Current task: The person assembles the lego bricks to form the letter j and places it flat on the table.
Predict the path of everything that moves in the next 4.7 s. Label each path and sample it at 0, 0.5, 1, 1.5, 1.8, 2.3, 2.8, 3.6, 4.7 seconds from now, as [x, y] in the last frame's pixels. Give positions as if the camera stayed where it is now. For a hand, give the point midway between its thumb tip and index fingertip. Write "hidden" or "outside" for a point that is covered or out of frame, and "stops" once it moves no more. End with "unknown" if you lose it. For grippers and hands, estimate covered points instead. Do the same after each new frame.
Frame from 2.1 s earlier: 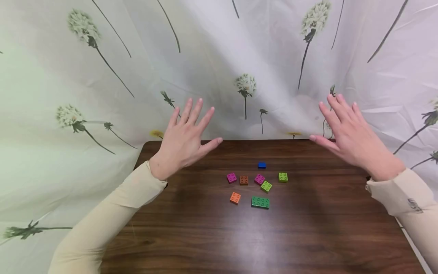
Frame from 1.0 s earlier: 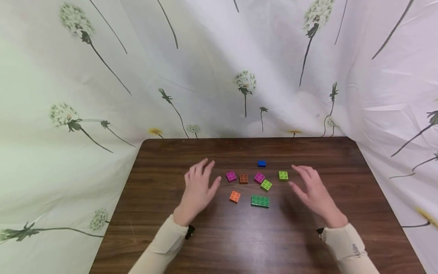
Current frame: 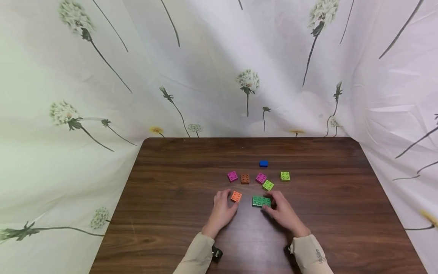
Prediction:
dark green rectangular lego brick: [261, 202] [258, 200] [253, 198] stops
left hand: [225, 196] [229, 194] [230, 194] [227, 196] [228, 196] [233, 196] [238, 197] stops
right hand: [255, 199] [251, 198] [245, 196] stops

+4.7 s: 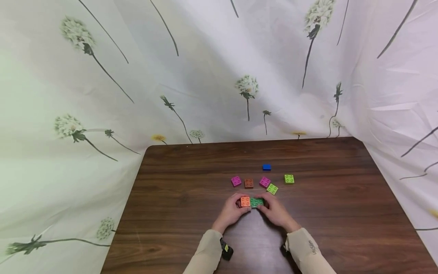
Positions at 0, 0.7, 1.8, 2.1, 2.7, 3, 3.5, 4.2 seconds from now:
lime green square lego brick: [272, 189] [272, 189] [273, 192] [274, 192] [267, 198] [265, 199] stops
right hand: [247, 201] [264, 189] [263, 191] [263, 192] [255, 196] [253, 198] [253, 200] [250, 202]

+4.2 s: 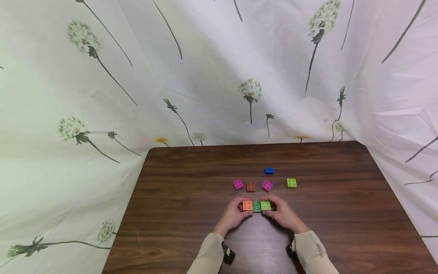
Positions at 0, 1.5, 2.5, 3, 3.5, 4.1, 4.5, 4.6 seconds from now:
right hand: [252, 206] [264, 198] [284, 181] [282, 182] [281, 187] stops

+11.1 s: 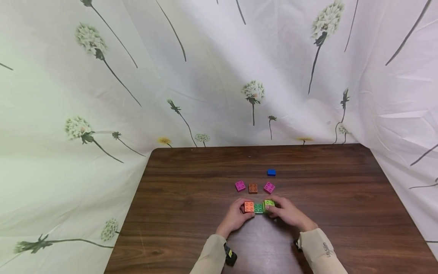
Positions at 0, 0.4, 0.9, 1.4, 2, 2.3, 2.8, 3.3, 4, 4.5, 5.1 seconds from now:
right hand: [255, 204] [255, 204] [255, 204] [255, 202] [254, 203] [254, 203] [255, 202] [255, 202] [254, 203] [254, 203] [262, 195]

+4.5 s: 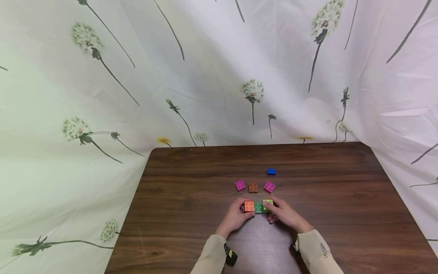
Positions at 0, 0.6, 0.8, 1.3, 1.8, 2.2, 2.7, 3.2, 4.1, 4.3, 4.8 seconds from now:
magenta square lego brick: [270, 186] [270, 186] [270, 186] [270, 186] [270, 186] [270, 186] [273, 186] [277, 187] [272, 194] [271, 196] [271, 198]
right hand: [254, 202] [262, 194] [266, 191] [261, 186] [260, 187] [261, 187] [265, 187] [267, 188] [262, 195] [261, 197] [260, 199]

